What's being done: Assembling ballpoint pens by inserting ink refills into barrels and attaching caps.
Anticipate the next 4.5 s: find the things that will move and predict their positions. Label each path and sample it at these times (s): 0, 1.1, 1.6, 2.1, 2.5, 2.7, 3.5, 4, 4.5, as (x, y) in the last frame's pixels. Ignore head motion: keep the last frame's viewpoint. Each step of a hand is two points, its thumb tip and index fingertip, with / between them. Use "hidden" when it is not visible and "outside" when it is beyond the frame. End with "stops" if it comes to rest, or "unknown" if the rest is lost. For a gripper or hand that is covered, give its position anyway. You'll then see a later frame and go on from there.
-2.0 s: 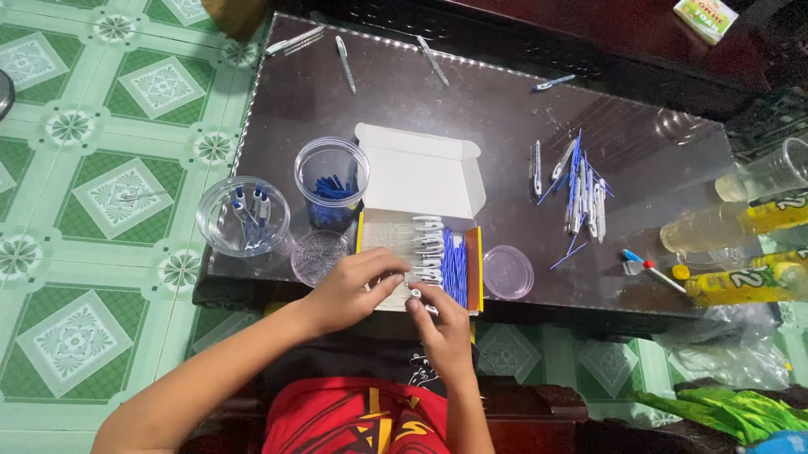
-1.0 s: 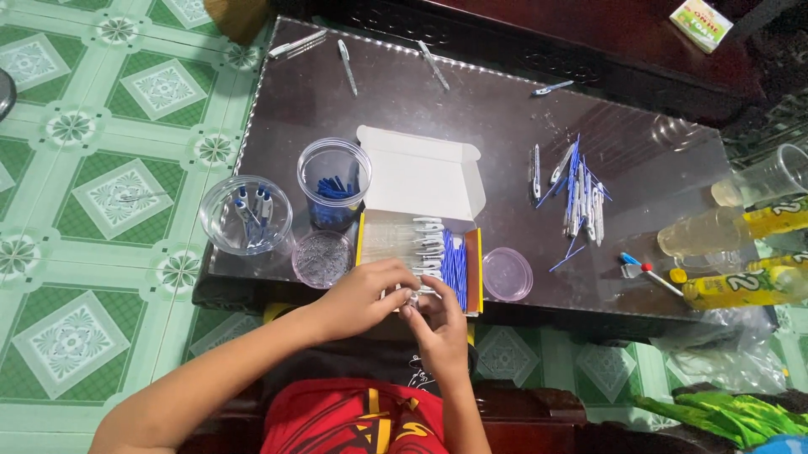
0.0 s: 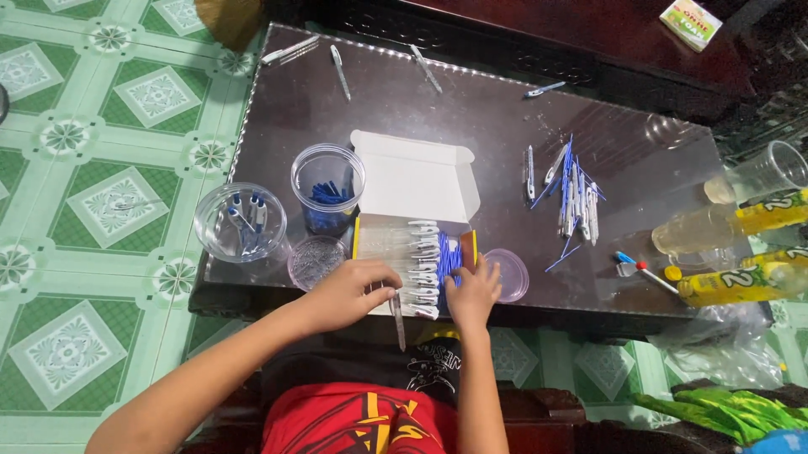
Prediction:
clear pen barrel with white clip: (398, 319) (386, 328) (387, 325) (394, 331) (398, 333) (396, 334) (390, 346) (391, 361) (389, 362)
thin blue ink refill: hidden hidden (455, 278) (484, 255) (443, 271) (442, 275) (413, 280) (410, 296) (397, 300)
left hand: (394, 290)/(402, 288) (389, 297)/(391, 295) (389, 297)/(393, 295) (395, 305)/(399, 303) (397, 306)/(403, 305) (395, 307)/(399, 306) (389, 320)/(392, 321) (392, 332)/(394, 324) (406, 305)/(389, 309)
right hand: (446, 280)/(452, 277) (454, 281)/(457, 285) (457, 278)/(461, 281) (469, 275)/(486, 265) (424, 286)/(436, 263) (417, 291)/(426, 273) (402, 307)/(421, 253) (396, 321)/(411, 331) (388, 327)/(377, 334)

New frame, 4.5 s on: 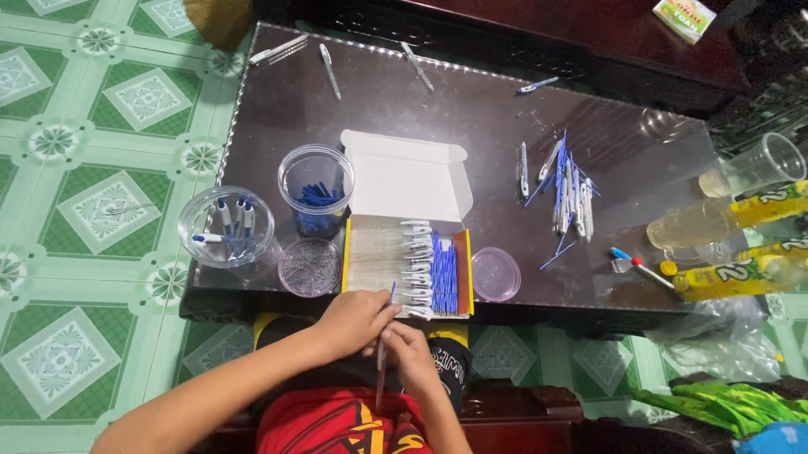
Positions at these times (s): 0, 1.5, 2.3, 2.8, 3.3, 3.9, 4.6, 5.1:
clear pen barrel with white clip: (383, 366) (386, 368) (390, 358) hidden hidden hidden (380, 353) (380, 321)
thin blue ink refill: (390, 303) (393, 316) (394, 307) (399, 287) (382, 305) (369, 316) hidden hidden
blue pen plunger cap: hidden hidden hidden (365, 271) (351, 291) (344, 299) hidden hidden
left hand: (399, 308)/(382, 313) (335, 210)/(328, 199) (321, 183)/(322, 188) (340, 274)/(365, 268) (330, 285)/(353, 284) (328, 292)/(349, 283) (374, 303)/(388, 308) (391, 295)/(392, 297)
right hand: (381, 330)/(370, 337) (392, 323)/(393, 321) (392, 317)/(394, 315) (405, 297)/(398, 301) (387, 311)/(383, 316) (372, 319)/(368, 321) (378, 323)/(381, 274) (385, 320)/(392, 283)

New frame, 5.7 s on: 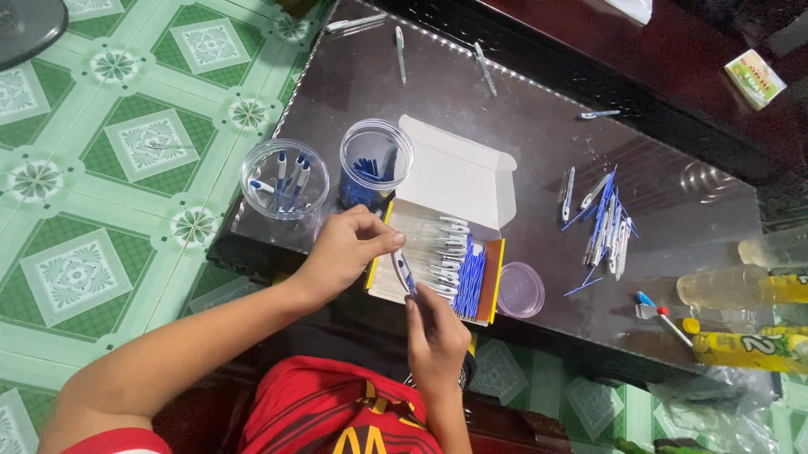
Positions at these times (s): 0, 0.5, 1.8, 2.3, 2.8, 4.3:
clear pen barrel with white clip: (410, 288) (415, 301) (258, 151) (279, 183) hidden hidden
left hand: (402, 238)/(398, 242) (407, 247)/(397, 255) (208, 82)/(205, 87) (275, 157)/(276, 159) (278, 184)/(274, 182) (340, 257)/(333, 258)
right hand: (412, 304)/(418, 288) (417, 320)/(422, 302) (486, 293)/(495, 287) (463, 301)/(469, 298) (450, 290)/(455, 293) (513, 303)/(526, 304)

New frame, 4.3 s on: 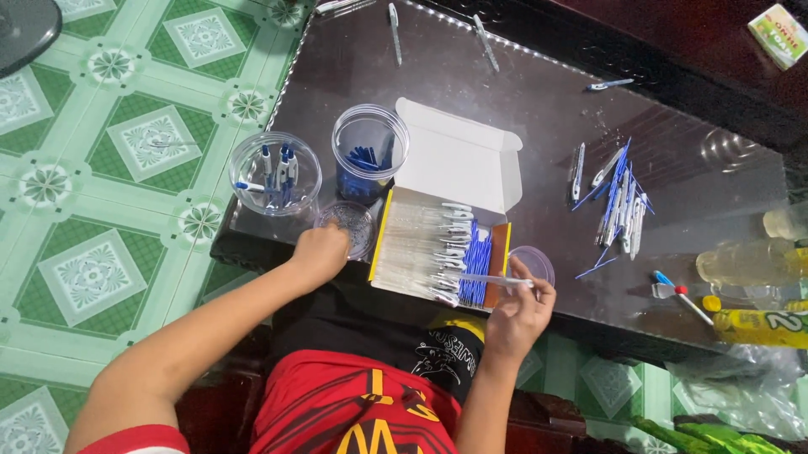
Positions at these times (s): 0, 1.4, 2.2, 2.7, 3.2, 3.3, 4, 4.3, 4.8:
clear pen barrel with white clip: (492, 279) (501, 302) (494, 303) stops
left hand: (343, 244)/(336, 246) (336, 239)/(343, 236) (345, 237)/(343, 236) (343, 233)/(350, 223) (347, 235)/(355, 220) (348, 233)/(352, 221) (342, 232)/(345, 222) stops
right hand: (520, 284)/(534, 284) (523, 289)/(529, 271) (514, 287)/(515, 272) (512, 286)/(511, 273) stops

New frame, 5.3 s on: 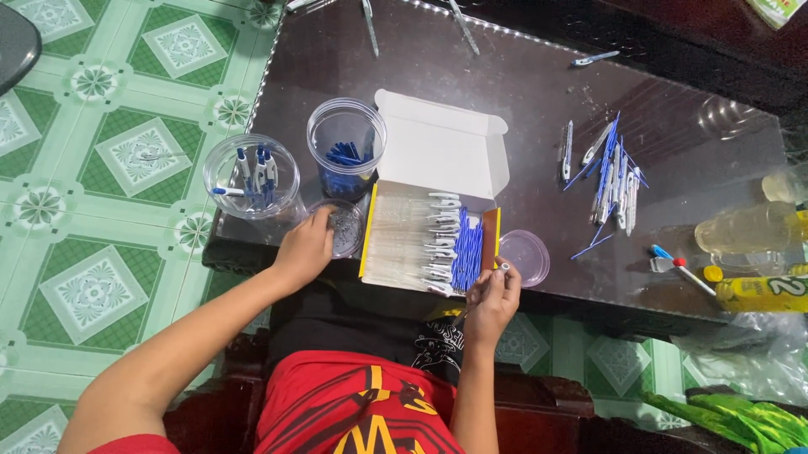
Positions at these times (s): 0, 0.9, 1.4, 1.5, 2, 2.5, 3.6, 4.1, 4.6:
clear pen barrel with white clip: (485, 290) (404, 296) (429, 311) (425, 314) (397, 289) (397, 282) (399, 291) (393, 276) (399, 276)
thin blue ink refill: hidden hidden hidden hidden hidden hidden (442, 273) (421, 262) (419, 254)
left hand: (328, 232)/(334, 210) (390, 289)/(414, 276) (408, 311)/(430, 272) (410, 308)/(428, 265) (409, 298)/(411, 301) (405, 288)/(404, 295) (401, 296)/(426, 275) (397, 280)/(415, 264) (401, 282)/(420, 262)
right hand: (502, 271)/(499, 259) (401, 302)/(388, 287) (420, 286)/(410, 276) (417, 284)/(411, 273) (481, 258)/(488, 253) (476, 256)/(480, 256) (424, 284)/(426, 284) (371, 127)/(348, 115) (337, 156)/(338, 157)

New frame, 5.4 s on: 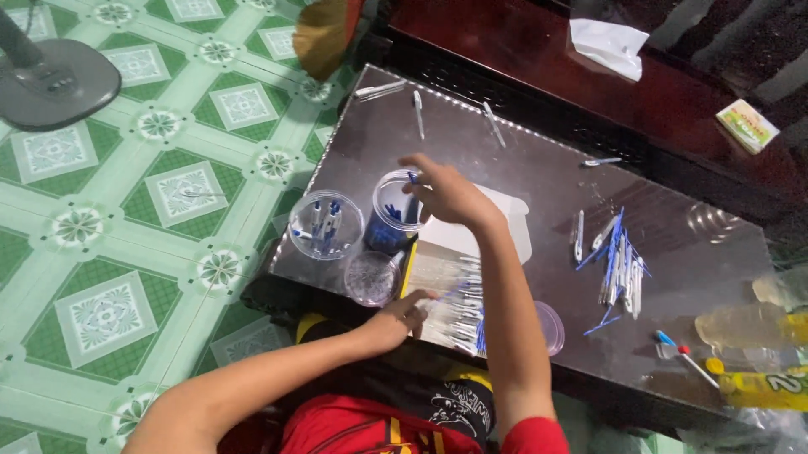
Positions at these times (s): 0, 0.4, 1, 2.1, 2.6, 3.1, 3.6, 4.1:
clear pen barrel with white clip: (420, 306) (435, 310) (443, 324) (447, 331) (430, 325) (434, 333) (437, 343) (366, 209)
thin blue ink refill: (449, 300) (468, 304) (478, 321) hidden hidden hidden hidden hidden
blue pen plunger cap: (413, 179) (517, 305) (525, 316) (474, 321) (460, 317) (464, 329) (471, 341) (384, 158)
left hand: (427, 312)/(438, 298) (435, 317)/(458, 300) (443, 333)/(471, 319) (445, 336)/(460, 319) (414, 319)/(437, 300) (413, 324)/(440, 303) (414, 339)/(445, 316) (368, 219)/(376, 152)
right hand: (419, 193)/(399, 167) (523, 308)/(525, 297) (541, 321)/(543, 307) (473, 324)/(492, 303) (466, 316)/(468, 315) (469, 334)/(470, 333) (473, 346)/(476, 343) (518, 319)/(517, 315)

